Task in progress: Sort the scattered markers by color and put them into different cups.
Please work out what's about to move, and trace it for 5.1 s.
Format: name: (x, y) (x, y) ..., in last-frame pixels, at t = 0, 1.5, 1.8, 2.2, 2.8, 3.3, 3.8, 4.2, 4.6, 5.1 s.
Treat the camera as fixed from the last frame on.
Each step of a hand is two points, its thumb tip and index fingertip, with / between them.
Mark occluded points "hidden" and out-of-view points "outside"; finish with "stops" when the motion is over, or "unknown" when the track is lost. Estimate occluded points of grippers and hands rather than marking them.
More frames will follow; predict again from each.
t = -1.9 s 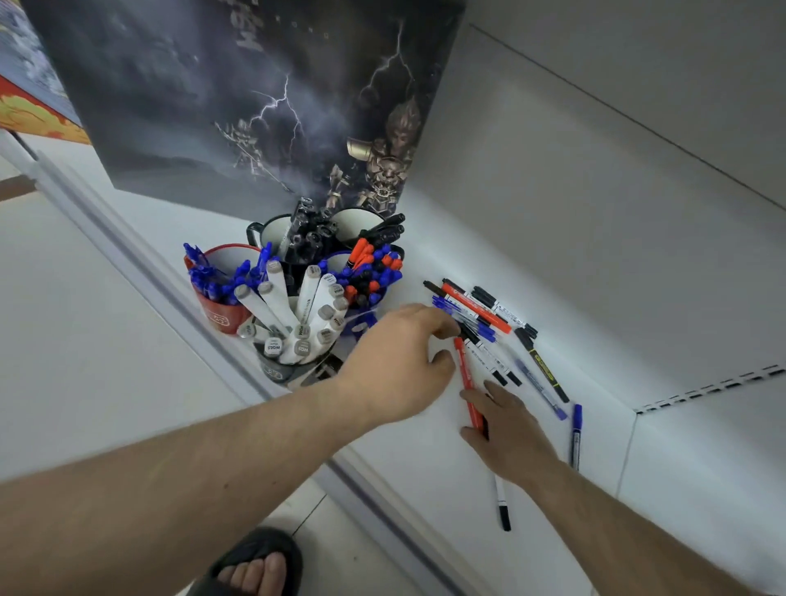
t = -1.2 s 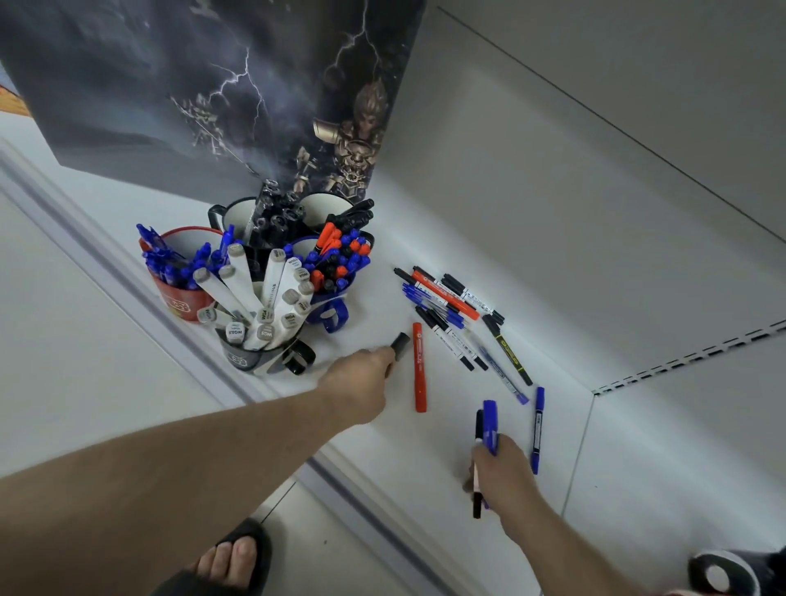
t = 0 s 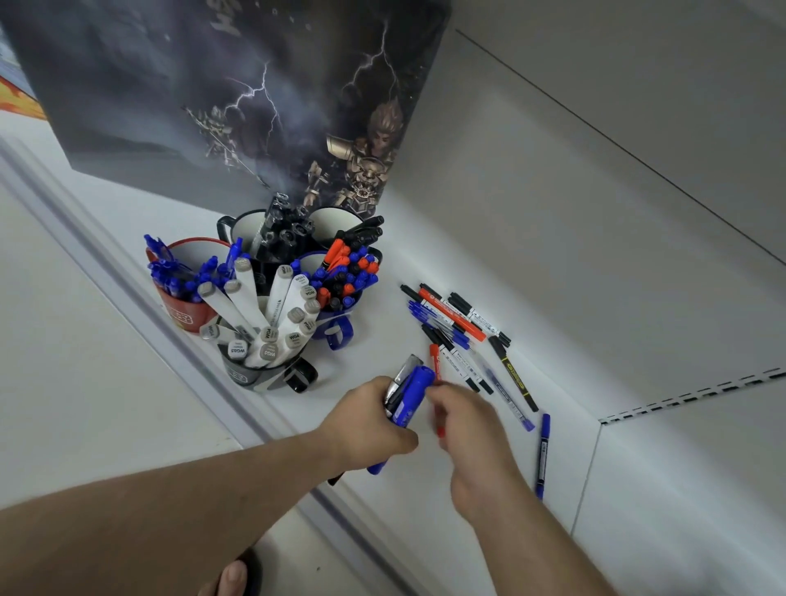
thick black and silver marker: (398, 386) (250, 229) (251, 221) stops
thick blue marker: (404, 412) (341, 400) (342, 402) (347, 389) (367, 407) (357, 395) (364, 387) (357, 401) (355, 413) (371, 430)
white marker with black caps: hidden (349, 419) (354, 422) (365, 406) (384, 399) (363, 396) (371, 388) (364, 403) (360, 419) hidden
long red marker: (437, 381) (437, 381) (437, 381) (437, 381) (437, 381) (437, 381) (437, 381) (437, 381) (414, 417) (365, 477)
thin blue twin-tip marker: (542, 456) (542, 456) (542, 456) (542, 456) (542, 456) (526, 401) (517, 370) (461, 351) hidden hidden
black marker with yellow bands: (513, 374) (513, 374) (513, 374) (513, 374) (513, 374) (513, 374) (493, 352) (472, 371) (446, 396) (402, 436)
translucent blue gel pen: (506, 397) (506, 397) (506, 397) (506, 397) (506, 397) (506, 397) (506, 397) (466, 389) (430, 381) (415, 388)
left hand: (408, 434)/(401, 409) (364, 423)/(378, 403) (367, 424)/(393, 402) (388, 395)/(409, 374) (399, 412)/(409, 411) (386, 391)/(384, 392) (394, 382)/(393, 383) (385, 394)/(382, 397) (381, 412)/(378, 415) (422, 394)/(402, 425)
right hand: (424, 396)/(420, 401) (265, 201)/(260, 198) (282, 214)/(277, 214) (409, 276)/(394, 281) (412, 362)/(404, 346) (489, 375)/(513, 378) (496, 346)/(526, 367) (411, 361)/(462, 339) (438, 412)/(451, 389) (405, 413)/(402, 411)

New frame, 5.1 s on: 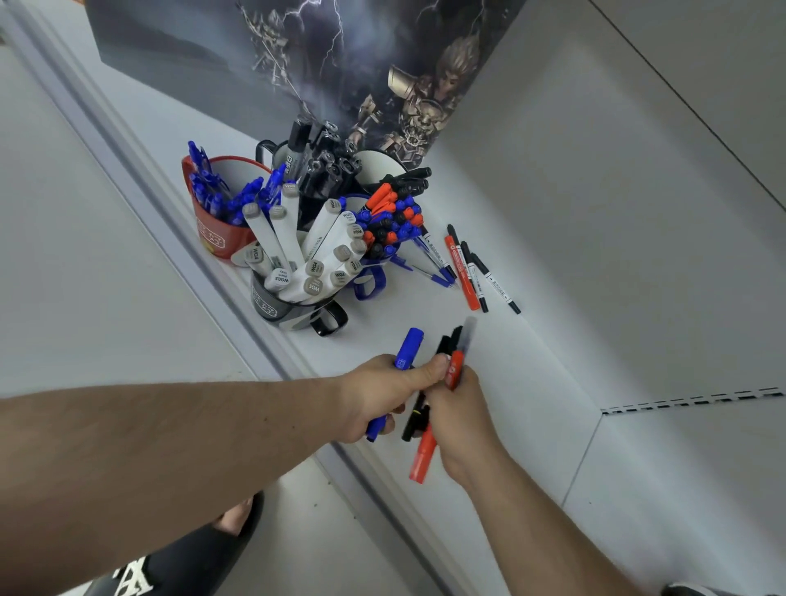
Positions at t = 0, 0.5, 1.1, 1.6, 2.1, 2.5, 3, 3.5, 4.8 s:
thick blue marker: (394, 382) (369, 344) (352, 357) (359, 358) (363, 356) (372, 357) (393, 361) (466, 382) outside
long red marker: (437, 418) (382, 389) (332, 411) (349, 388) (344, 381) (357, 392) (359, 472) outside hidden
red marker with black tip: (462, 272) (462, 272) (462, 272) (441, 268) (453, 273) (477, 318) (483, 436) outside hidden
thin blue twin-tip marker: hidden hidden (334, 430) hidden hidden hidden hidden hidden outside
translucent blue gel pen: (463, 344) (395, 318) hidden hidden hidden hidden hidden hidden hidden
blue retractable ballpoint pen: (421, 270) (421, 270) (421, 270) (428, 253) (442, 259) (470, 280) (487, 387) (588, 494) hidden
left hand: (453, 355)/(424, 383) (435, 340)/(422, 354) (395, 380)/(382, 375) (400, 380)/(392, 372) (403, 380)/(390, 368) (412, 380)/(399, 368) (429, 395)/(419, 381) (506, 437)/(500, 423) outside
right hand: (427, 371)/(423, 369) (426, 316)/(385, 325) (408, 277)/(426, 250) (452, 271)/(460, 273) (443, 269)/(485, 271) (469, 294)/(490, 297) (465, 398)/(468, 402) (534, 488)/(534, 482) outside

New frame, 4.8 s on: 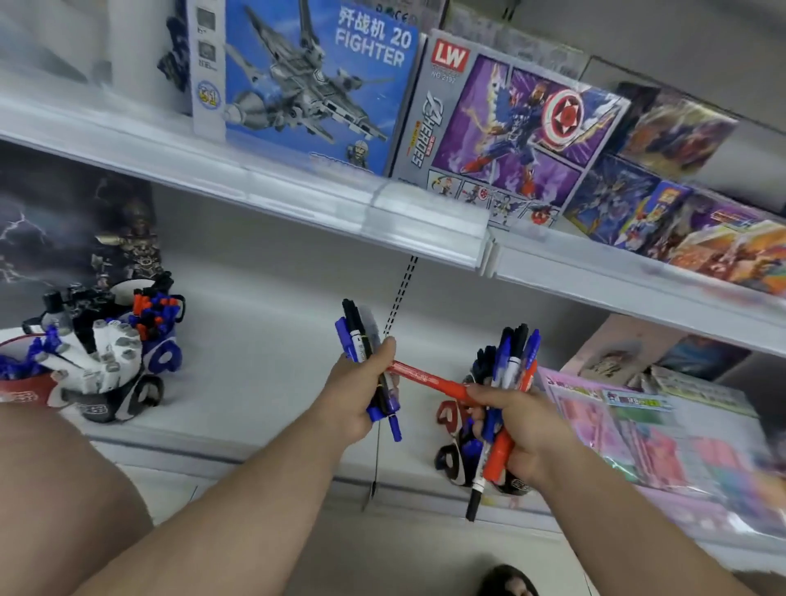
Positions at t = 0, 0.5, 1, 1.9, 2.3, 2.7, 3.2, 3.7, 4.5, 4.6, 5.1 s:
thick blue marker: (357, 366) (420, 421) (433, 426) (431, 423) (425, 423) (425, 417) (433, 410) hidden hidden hidden hidden
long red marker: (436, 383) (535, 417) (571, 428) (542, 441) (538, 439) hidden hidden hidden hidden hidden hidden
red marker with black tip: (511, 424) (635, 457) (627, 433) (551, 413) (557, 416) (502, 428) (472, 431) (466, 448) (446, 409) (447, 397) (453, 382)
thin blue twin-tip marker: (386, 399) (432, 461) (450, 463) (442, 461) (437, 460) (448, 459) hidden hidden hidden hidden hidden
black marker with yellow bands: hidden (433, 418) (448, 420) (445, 419) (438, 417) (437, 407) (447, 407) (458, 406) (425, 371) (427, 367) (435, 364)
translucent blue gel pen: hidden (441, 433) (457, 425) (453, 428) (447, 430) hidden hidden hidden hidden hidden hidden
blue retractable ballpoint pen: (522, 369) (647, 399) (611, 397) (530, 404) (544, 398) (498, 382) (495, 385) (476, 384) (443, 356) (446, 350) (462, 350)
left hand: (396, 343)/(388, 358) (462, 441)/(461, 428) (473, 435)/(471, 427) (467, 438)/(471, 421) (462, 435)/(464, 420) (464, 403)/(466, 413) (454, 377)/(458, 396) (480, 401)/(490, 417) (459, 389)/(470, 392) (462, 386)/(470, 387) (470, 387)/(467, 382)
right hand: (463, 397)/(469, 390) (581, 426)/(595, 424) (596, 424)/(605, 410) (527, 427)/(550, 418) (545, 432)/(554, 423) (462, 418)/(464, 410) (447, 396)/(436, 398) (485, 368)/(438, 394) (443, 406)/(443, 395) (441, 435)/(446, 406) (456, 423)/(453, 406)

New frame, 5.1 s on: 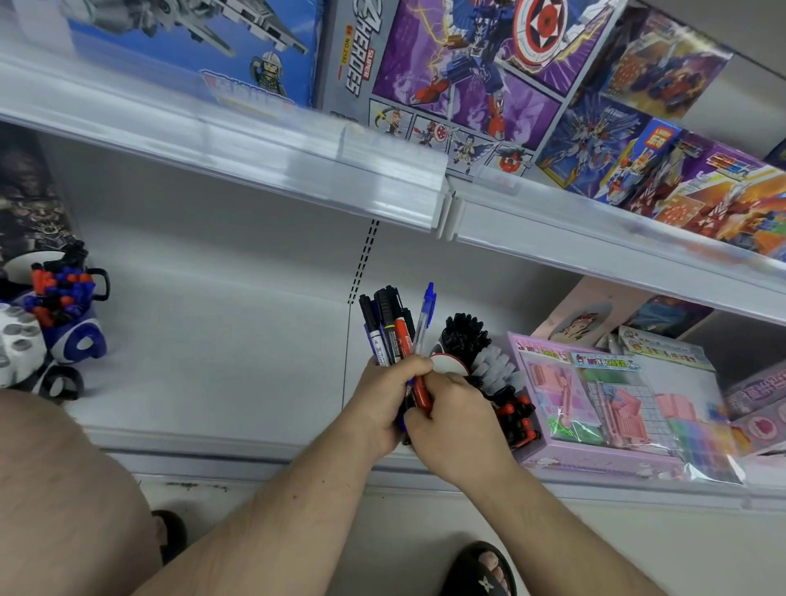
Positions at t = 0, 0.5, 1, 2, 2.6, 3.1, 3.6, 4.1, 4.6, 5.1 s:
thick blue marker: hidden hidden hidden hidden hidden hidden hidden (386, 387) (360, 343) (347, 338)
red marker with black tip: (411, 362) (427, 361) (449, 375) (514, 387) (503, 391) (495, 394) stops
black marker with yellow bands: (393, 342) (396, 337) (396, 337) (406, 352) (399, 351) (415, 364) (408, 373) (401, 371) (371, 331) (354, 324)
translucent blue gel pen: hidden hidden hidden (420, 374) (409, 371) (424, 384) (418, 387) (411, 390) (386, 347) (370, 335)
blue retractable ballpoint pen: (422, 324) (407, 319) (411, 321) (418, 337) (414, 333) (436, 340) (428, 349) (417, 353) (380, 315) (360, 311)
pair of white markers with black caps: hidden hidden hidden hidden hidden (451, 349) (445, 373) (459, 390) (520, 326) (469, 318)
white marker with black caps: hidden hidden hidden (387, 343) (382, 340) (403, 348) (394, 357) (390, 356) (359, 320) (344, 319)
left hand: (433, 366)/(429, 361) (437, 363)/(438, 353) (442, 362)/(450, 368) (432, 383)/(437, 375) (431, 387)/(430, 375) (442, 411)/(449, 393) (438, 424)/(441, 404) (430, 406)/(435, 395) (397, 352)/(391, 342) (380, 341)/(376, 335)
right hand: (416, 407)/(414, 387) (431, 382)/(410, 367) (449, 380)/(431, 375) (533, 371)/(521, 362) (484, 401)/(510, 383) (478, 305)/(471, 306) (435, 351)/(445, 324) (472, 360)/(471, 344) (541, 313)/(537, 306) (484, 308)/(474, 301)

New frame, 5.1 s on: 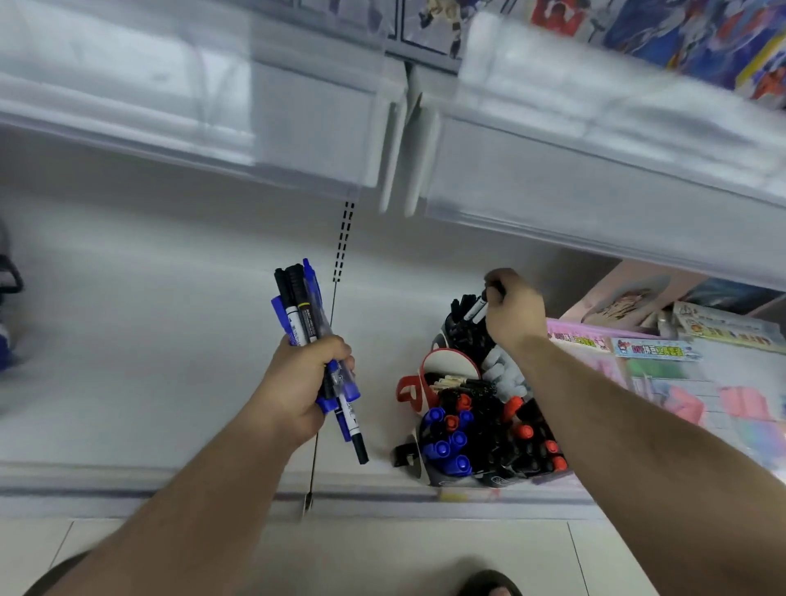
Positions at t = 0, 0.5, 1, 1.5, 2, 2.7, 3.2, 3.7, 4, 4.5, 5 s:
thick blue marker: (300, 350) (310, 359) (320, 387) (335, 427) (305, 447) outside outside outside hidden outside outside
black marker with yellow bands: (311, 329) (325, 337) (332, 357) (355, 409) (323, 419) outside outside outside outside outside outside
translucent blue gel pen: (334, 344) (344, 359) (352, 385) (351, 413) (350, 453) outside outside outside outside outside outside
blue retractable ballpoint pen: (318, 310) (336, 317) (351, 330) (385, 370) (465, 386) (117, 321) outside outside outside hidden hidden
white marker with black caps: hidden hidden (365, 330) (361, 350) (356, 377) outside outside outside outside outside outside
white marker with black caps: (295, 322) (311, 327) (323, 343) (342, 391) (307, 399) outside outside outside hidden outside outside
left hand: (350, 350)/(341, 345) (366, 367)/(355, 358) (368, 409)/(383, 366) (390, 490)/(404, 435) (398, 459)/(391, 441) outside outside outside outside outside outside
right hand: (500, 291)/(487, 281) (458, 317)/(467, 291) (435, 285)/(426, 296) (358, 355)/(367, 345) (466, 366)/(448, 340) (167, 278)/(147, 290) outside outside outside outside outside

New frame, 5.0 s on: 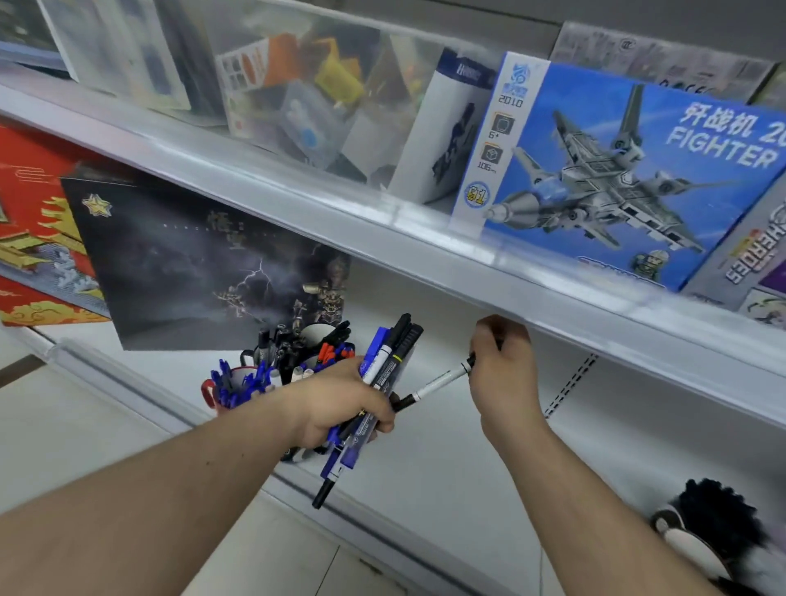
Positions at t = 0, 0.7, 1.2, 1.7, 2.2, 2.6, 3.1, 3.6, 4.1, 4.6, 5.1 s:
thick blue marker: (359, 379) (449, 418) (463, 442) (463, 427) (552, 459) (631, 474) (621, 466) (619, 473) (617, 469) (621, 488) (611, 486)
black marker with yellow bands: (382, 375) (474, 424) (497, 449) (482, 421) (575, 458) (651, 473) (640, 467) (639, 474) (634, 469) (638, 492) (629, 488)
translucent blue gel pen: (370, 418) (453, 472) (478, 487) (482, 462) (569, 494) (657, 504) (644, 494) (644, 504) (641, 499) (647, 529) (775, 533)
white marker with black caps: (437, 383) (498, 471) (545, 448) (608, 452) (657, 500) (785, 494) (758, 497) (724, 498) hidden hidden hidden
white marker with black caps: (377, 362) (471, 409) (518, 404) (614, 428) (654, 486) (777, 490) (750, 491) (716, 493) hidden hidden hidden
left hand: (385, 428)/(389, 394) (473, 474)/(478, 440) (496, 500)/(502, 477) (498, 470)/(503, 443) (587, 498)/(588, 478) (673, 512)/(676, 499) (660, 502)/(660, 487) (657, 512)/(659, 494) (652, 509)/(661, 493) (674, 532)/(687, 517) (655, 535)/(675, 516)
right hand: (480, 325)/(475, 336) (491, 365)/(496, 361) (553, 358)/(553, 379) (671, 428)/(667, 436) (680, 475)/(692, 478) outside outside/(780, 469) (732, 501)/(738, 480) (700, 492)/(727, 484) (658, 478)/(660, 482) outside

